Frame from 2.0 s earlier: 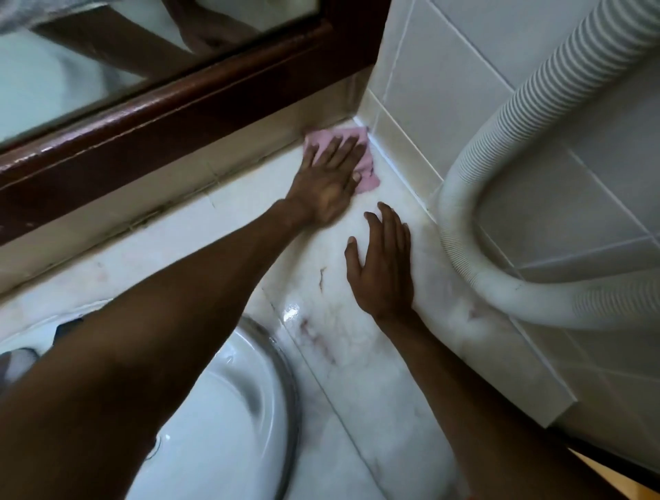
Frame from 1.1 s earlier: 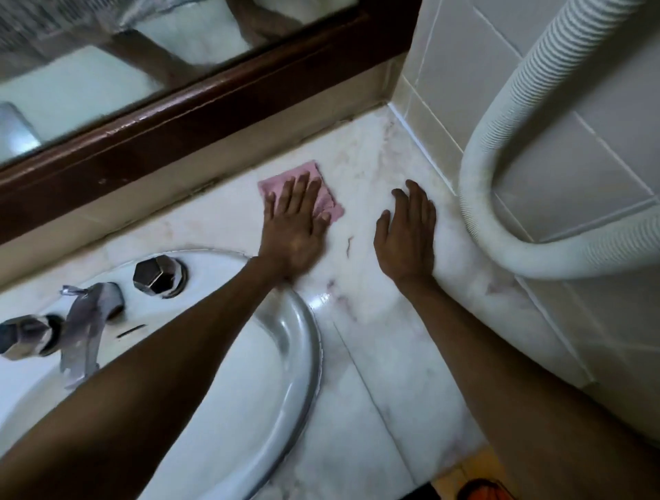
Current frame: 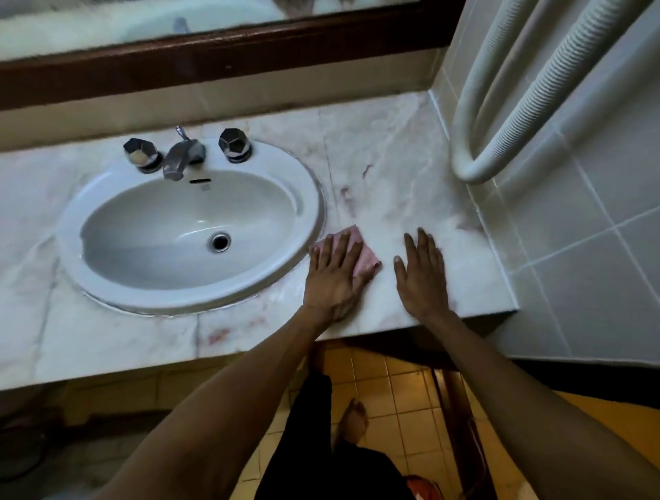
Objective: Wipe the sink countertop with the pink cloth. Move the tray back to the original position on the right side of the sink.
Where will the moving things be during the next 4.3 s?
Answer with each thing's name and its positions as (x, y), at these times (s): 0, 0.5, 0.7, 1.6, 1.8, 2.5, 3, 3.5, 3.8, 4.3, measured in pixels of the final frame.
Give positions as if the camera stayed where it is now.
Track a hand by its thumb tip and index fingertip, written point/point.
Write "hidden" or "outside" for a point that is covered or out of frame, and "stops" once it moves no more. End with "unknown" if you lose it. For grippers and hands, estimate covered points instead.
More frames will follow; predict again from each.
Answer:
pink cloth: (345, 258) (288, 308) (248, 326) (122, 337) (51, 319) outside outside outside outside outside
left hand: (369, 269)/(357, 240) (291, 324)/(292, 293) (247, 341)/(246, 307) (98, 357)/(97, 322) (28, 332)/(22, 305) outside outside outside outside outside
right hand: (400, 259)/(410, 237) (326, 268)/(333, 251) (262, 268)/(261, 255) (98, 289)/(115, 302) (91, 292)/(106, 294) outside/(10, 262) outside/(7, 219) outside/(2, 215) outside outside

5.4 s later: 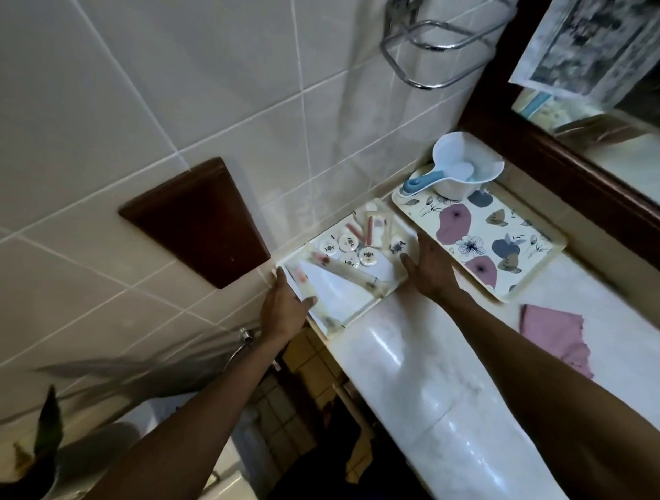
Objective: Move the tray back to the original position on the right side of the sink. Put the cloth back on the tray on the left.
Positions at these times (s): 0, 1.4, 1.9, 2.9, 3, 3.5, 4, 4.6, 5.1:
white tray of toiletries: (349, 267) outside outside outside outside outside outside outside outside
left hand: (315, 299)/(276, 268) outside outside outside outside outside outside outside outside
right hand: (403, 254)/(421, 237) outside outside outside outside outside outside outside outside

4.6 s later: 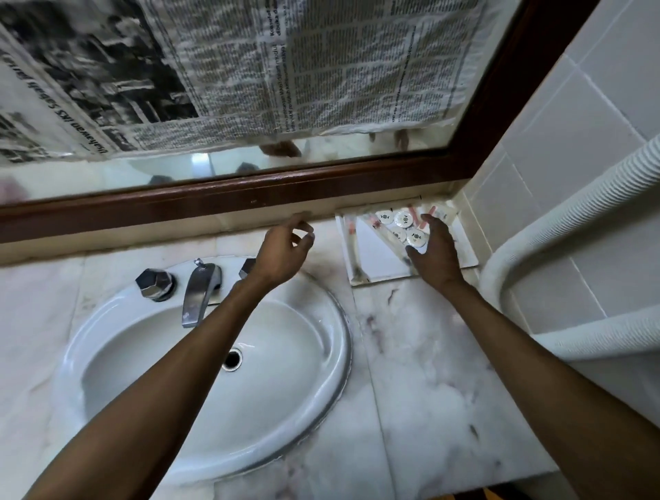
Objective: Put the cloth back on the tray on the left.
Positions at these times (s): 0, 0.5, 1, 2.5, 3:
left hand: (310, 234)/(311, 215) (42, 338)/(51, 312) outside outside outside
right hand: (410, 251)/(424, 219) (155, 263)/(167, 241) outside outside outside

